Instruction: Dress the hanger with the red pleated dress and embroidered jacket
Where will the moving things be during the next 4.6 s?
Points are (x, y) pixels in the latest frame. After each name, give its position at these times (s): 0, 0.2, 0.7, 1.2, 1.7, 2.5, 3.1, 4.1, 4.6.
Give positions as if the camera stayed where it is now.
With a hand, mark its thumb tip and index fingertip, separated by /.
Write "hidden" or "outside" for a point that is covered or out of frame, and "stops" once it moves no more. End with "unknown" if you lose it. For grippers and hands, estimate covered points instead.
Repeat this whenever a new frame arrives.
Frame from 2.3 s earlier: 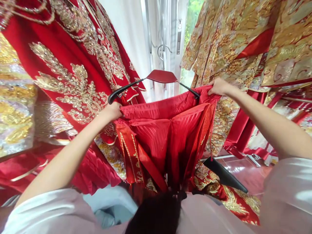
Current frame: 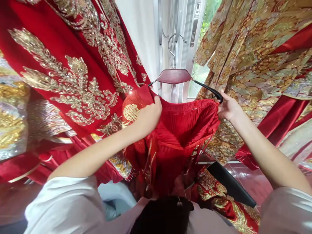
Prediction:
red pleated dress with gold-embroidered shoulders: (173, 133) (173, 132) (177, 133) (173, 132) (169, 132) (173, 126) (176, 125) (175, 129) (174, 127)
left hand: (153, 112)/(156, 105) (168, 105)/(169, 105) (202, 75)/(194, 79) (200, 75)/(196, 75) (202, 69)/(202, 72) (146, 89)/(141, 97) (152, 81)/(141, 90) (148, 82)/(139, 92) (148, 85)/(140, 93)

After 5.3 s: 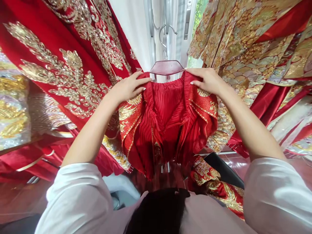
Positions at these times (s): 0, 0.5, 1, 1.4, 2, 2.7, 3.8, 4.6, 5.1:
left hand: (146, 88)/(150, 82) (151, 77)/(148, 72) (134, 81)/(133, 91) (133, 82)/(138, 91) (166, 128)/(151, 118) (157, 138)/(149, 133) (168, 149)/(170, 149) (168, 141)/(169, 142) (168, 140)/(167, 139)
right hand: (192, 84)/(185, 72) (186, 72)/(184, 73) (186, 73)/(188, 76) (150, 111)/(155, 107) (161, 115)/(160, 117) (165, 137)/(165, 138) (169, 141)/(168, 144) (168, 138)/(169, 142) (167, 126)/(166, 131)

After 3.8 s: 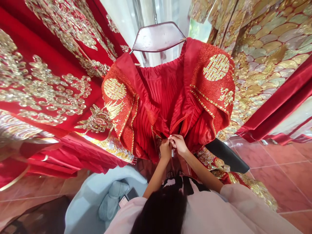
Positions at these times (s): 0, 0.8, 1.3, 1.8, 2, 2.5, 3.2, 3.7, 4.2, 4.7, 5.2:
red pleated dress with gold-embroidered shoulders: (168, 110) (168, 110) (168, 109) (170, 110) (169, 109) (170, 108) (170, 111) (170, 112) (168, 111) (168, 116) (167, 118)
left hand: (170, 142)/(172, 142) (169, 134)/(170, 135) (169, 133)/(167, 132) (169, 131)/(169, 131) (169, 132)/(170, 133) (170, 133)/(170, 135) (169, 133)/(168, 137) (148, 100)/(154, 101) (146, 95)/(151, 96) (117, 60)/(123, 62) (119, 49)/(116, 63)
right hand: (170, 137)/(169, 140) (168, 134)/(170, 139) (166, 123)/(165, 128) (166, 116)/(164, 121) (164, 116)/(162, 123) (166, 114)/(164, 103) (172, 129)/(172, 135) (176, 134)/(176, 141) (160, 109)/(162, 95) (164, 113)/(166, 117) (160, 118)/(161, 122)

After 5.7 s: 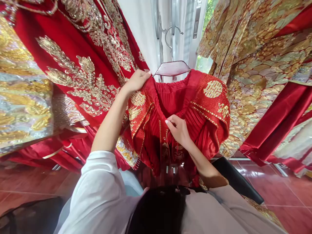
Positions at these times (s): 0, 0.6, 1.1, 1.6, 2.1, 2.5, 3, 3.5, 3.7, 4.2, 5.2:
left hand: (151, 73)/(146, 82) (159, 79)/(162, 80) (176, 99)/(172, 102) (181, 117)/(179, 119) (188, 110)/(181, 114) (176, 120)/(174, 119) (172, 121)/(172, 120) (172, 119)/(172, 119) (174, 119)/(174, 118) (170, 119)/(171, 122) (172, 116)/(169, 122)
right hand: (166, 121)/(168, 126) (167, 122)/(167, 126) (164, 123)/(163, 126) (177, 120)/(179, 123) (179, 122)/(179, 128) (183, 112)/(174, 109) (182, 112)/(177, 114) (175, 115)/(175, 118) (176, 115)/(175, 118) (181, 106)/(181, 108) (184, 95)/(186, 97)

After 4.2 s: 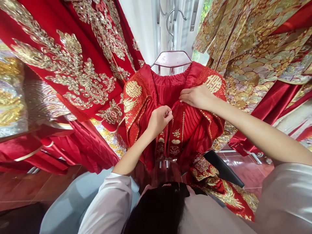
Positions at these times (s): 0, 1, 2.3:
red pleated dress with gold-embroidered shoulders: (173, 114) (172, 113) (166, 116)
left hand: (169, 114)/(170, 117) (171, 110)/(167, 117) (193, 105)/(189, 113)
right hand: (181, 100)/(180, 102) (184, 89)/(186, 91) (186, 65)/(200, 64)

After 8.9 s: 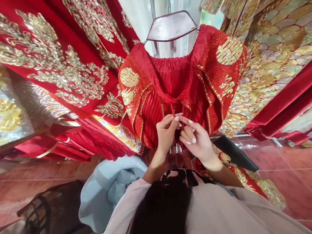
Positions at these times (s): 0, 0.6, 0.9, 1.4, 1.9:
right hand: (187, 122)/(179, 119) (186, 122)/(179, 120) (183, 124)/(179, 121) (181, 123)/(181, 126) (178, 126)/(177, 129)

